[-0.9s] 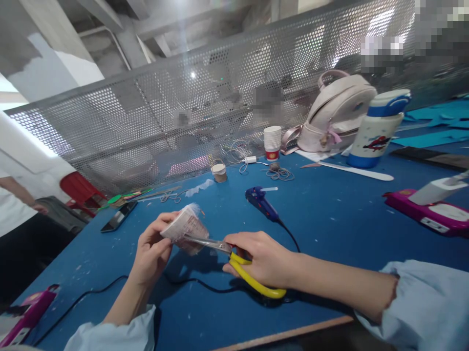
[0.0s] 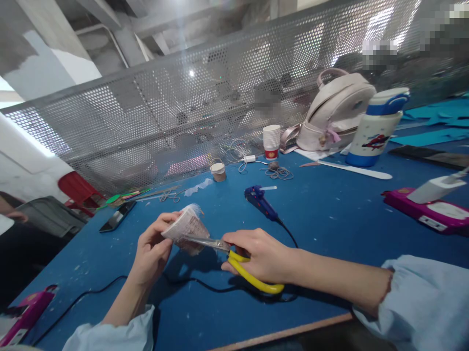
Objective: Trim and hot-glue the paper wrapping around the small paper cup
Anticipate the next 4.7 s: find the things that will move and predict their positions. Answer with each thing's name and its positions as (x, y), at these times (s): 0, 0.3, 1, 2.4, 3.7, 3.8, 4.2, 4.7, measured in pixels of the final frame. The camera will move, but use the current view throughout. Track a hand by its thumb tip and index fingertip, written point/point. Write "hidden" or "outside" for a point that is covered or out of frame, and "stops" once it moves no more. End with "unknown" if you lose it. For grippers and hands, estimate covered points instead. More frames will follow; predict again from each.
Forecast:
small paper cup with wrapping: (188, 228) (188, 229) (190, 235) (193, 240) (198, 250) (198, 250) (199, 253) (198, 255)
yellow-handled scissors: (231, 253) (232, 253) (239, 251) (245, 250) (251, 249) (252, 249) (254, 247) (250, 245)
left hand: (174, 236)/(171, 236) (174, 236)/(172, 235) (178, 238)/(180, 237) (185, 242)/(186, 244) (190, 251)/(188, 253) (190, 250)/(188, 253) (186, 249)/(186, 256) (186, 250)/(185, 257)
right hand: (221, 270)/(224, 251) (222, 269)/(232, 259) (227, 268)/(242, 259) (235, 269)/(240, 260) (244, 272)/(252, 261) (245, 272)/(254, 261) (251, 273)/(256, 260) (248, 273)/(252, 260)

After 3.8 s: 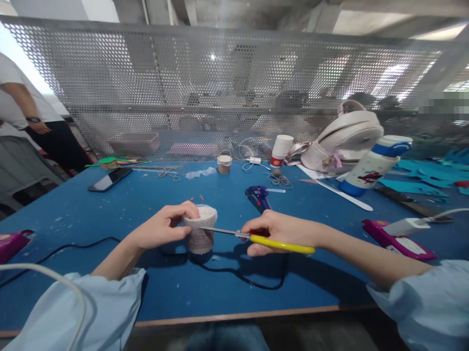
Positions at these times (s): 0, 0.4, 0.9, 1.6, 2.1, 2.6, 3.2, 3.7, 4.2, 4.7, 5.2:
yellow-handled scissors: (253, 239) (255, 237) (252, 236) (252, 236) (250, 236) (251, 237) (249, 236) (251, 237) (248, 234) stops
left hand: (193, 227)/(190, 229) (190, 225)/(188, 232) (190, 226)/(187, 232) (191, 226)/(187, 232) (193, 226)/(189, 233) (194, 228)/(189, 236) (196, 228)/(191, 237) (197, 231)/(194, 239) (197, 233)/(194, 243) stops

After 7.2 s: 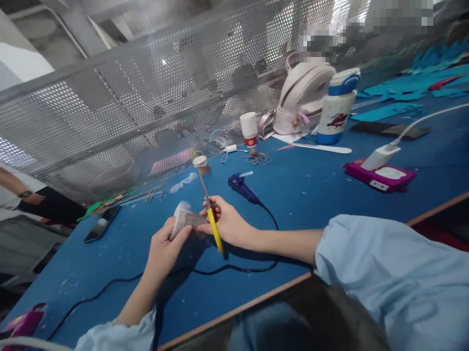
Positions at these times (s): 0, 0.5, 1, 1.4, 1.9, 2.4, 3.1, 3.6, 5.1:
small paper cup with wrapping: (188, 221) (189, 223) (173, 225) (181, 224) (185, 226) (183, 220) (189, 216) (190, 220) (192, 225)
left hand: (190, 226)/(191, 227) (188, 226)/(189, 233) (168, 216)/(168, 218) (170, 216)/(166, 223) (175, 214)/(174, 218) (178, 213)/(181, 213) (178, 224)/(177, 218) (184, 225)/(177, 215) (173, 221)/(180, 214)
right hand: (193, 233)/(204, 207) (199, 235)/(204, 209) (205, 223)/(203, 205) (206, 223)/(205, 206) (200, 223)/(198, 205) (194, 233)/(201, 210) (200, 225)/(208, 213) (191, 248)/(198, 212) (197, 235)/(200, 220)

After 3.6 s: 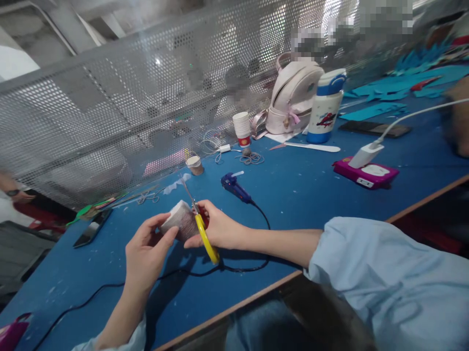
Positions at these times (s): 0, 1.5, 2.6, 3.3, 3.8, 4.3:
small paper cup with wrapping: (182, 220) (184, 226) (152, 226) (158, 227) stops
yellow-handled scissors: (199, 219) (203, 217) (208, 247) stops
left hand: (176, 226)/(168, 216) (164, 222)/(172, 215) (141, 224)/(138, 226) (148, 228)/(143, 229) stops
right hand: (183, 249)/(191, 212) (188, 236)/(192, 220) (198, 270)/(197, 254) (198, 270)/(196, 250) stops

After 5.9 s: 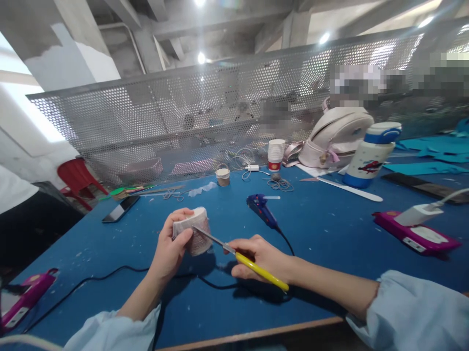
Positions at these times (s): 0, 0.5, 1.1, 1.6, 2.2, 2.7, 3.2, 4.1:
small paper cup with wrapping: (194, 231) (198, 235) (199, 236) (198, 235) (200, 237) (200, 237) (200, 237) (201, 241)
yellow-handled scissors: (238, 256) (246, 254) (246, 254) (245, 253) (251, 255) (251, 257) (247, 255) (254, 248)
left hand: (192, 227)/(186, 224) (196, 231)/(191, 226) (197, 233)/(192, 226) (195, 231)/(193, 225) (198, 233)/(196, 225) (198, 233)/(195, 225) (198, 233)/(196, 225) (202, 238)/(201, 228)
right hand: (229, 278)/(227, 263) (242, 276)/(233, 260) (242, 277)/(233, 261) (240, 274)/(235, 260) (247, 278)/(239, 261) (248, 279)/(238, 264) (243, 273)/(234, 261) (253, 271)/(245, 257)

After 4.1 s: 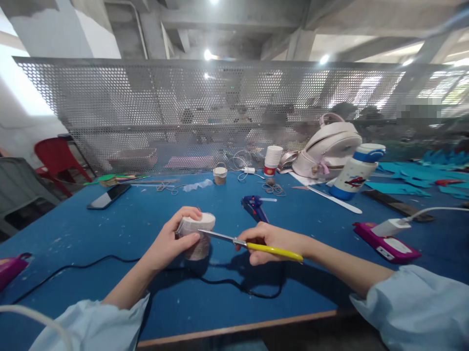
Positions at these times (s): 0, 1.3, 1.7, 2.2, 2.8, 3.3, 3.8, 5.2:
small paper cup with wrapping: (197, 235) (198, 236) (198, 236) (200, 237) (199, 237) (199, 239) (199, 240) (202, 248)
left hand: (199, 231)/(198, 222) (199, 234)/(200, 219) (199, 236)/(199, 220) (201, 238)/(202, 221) (201, 238)/(202, 223) (201, 237)/(201, 223) (202, 239)/(203, 224) (205, 251)/(210, 230)
right hand: (248, 266)/(238, 254) (255, 260)/(240, 257) (255, 260)/(238, 257) (252, 258)/(237, 256) (249, 255)/(236, 257) (248, 251)/(237, 256) (249, 255)/(243, 257) (251, 263)/(246, 259)

